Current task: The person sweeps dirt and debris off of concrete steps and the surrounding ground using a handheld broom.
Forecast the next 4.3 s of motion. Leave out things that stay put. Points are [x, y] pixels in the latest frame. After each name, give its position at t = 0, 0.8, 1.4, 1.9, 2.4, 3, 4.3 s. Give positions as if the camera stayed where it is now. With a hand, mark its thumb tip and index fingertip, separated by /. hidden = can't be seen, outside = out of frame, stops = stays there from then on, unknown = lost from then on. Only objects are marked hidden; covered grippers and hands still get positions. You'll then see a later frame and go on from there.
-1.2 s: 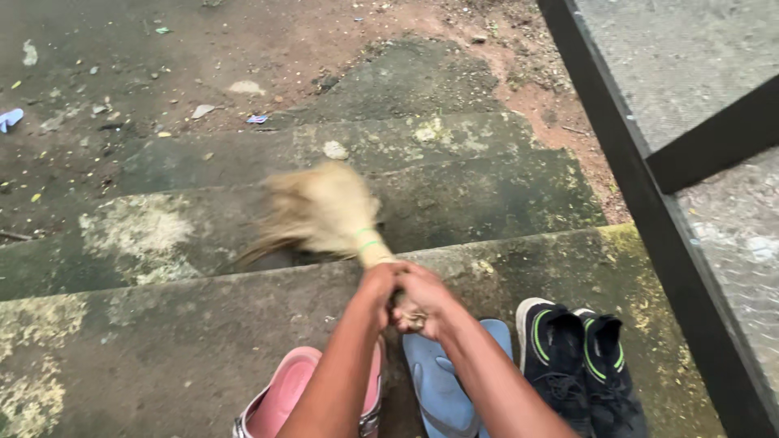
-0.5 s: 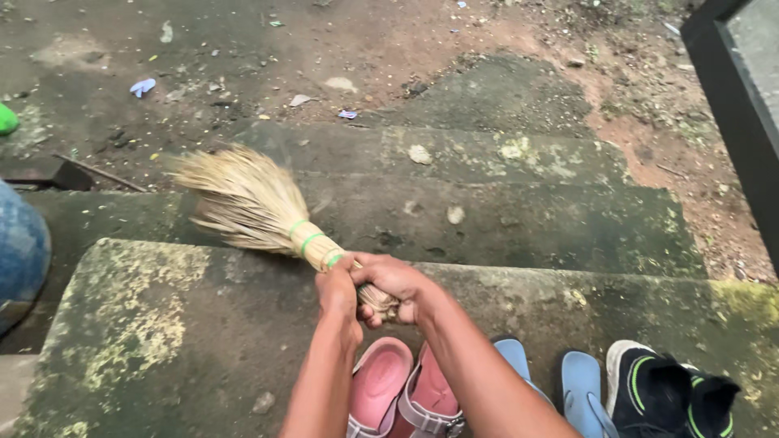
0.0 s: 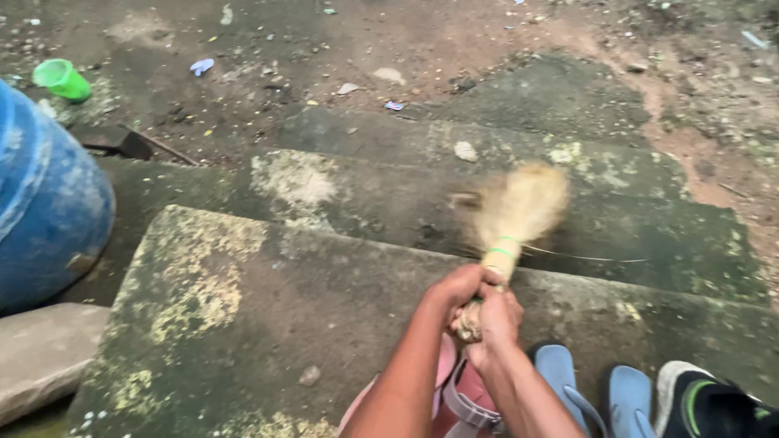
straw hand broom with green bands: [508, 238] [418, 182] [252, 171] [532, 236] [383, 232] [556, 227] [362, 216]
left hand: [498, 277]/[502, 288] [424, 243]/[436, 260] [309, 204]/[339, 216] [508, 274]/[513, 286] [424, 262]/[434, 277] [522, 277]/[521, 285] [400, 261]/[422, 277]
right hand: [479, 282]/[479, 279] [413, 263]/[413, 236] [313, 230]/[300, 205] [488, 278]/[483, 273] [421, 277]/[415, 273] [509, 280]/[498, 277] [412, 283]/[397, 266]

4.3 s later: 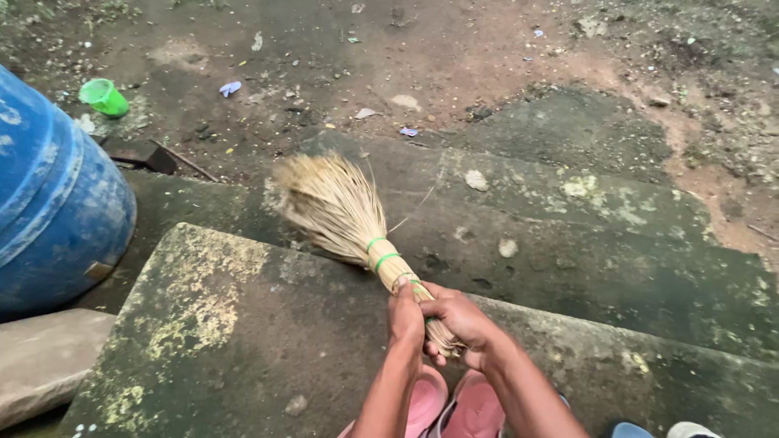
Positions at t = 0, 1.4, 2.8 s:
straw hand broom with green bands: [365, 240] [604, 249] [518, 298]
left hand: [404, 284]/[426, 300] [565, 313]/[564, 338] [497, 333]/[502, 352]
right hand: [415, 310]/[401, 292] [555, 329]/[545, 324] [483, 334]/[469, 346]

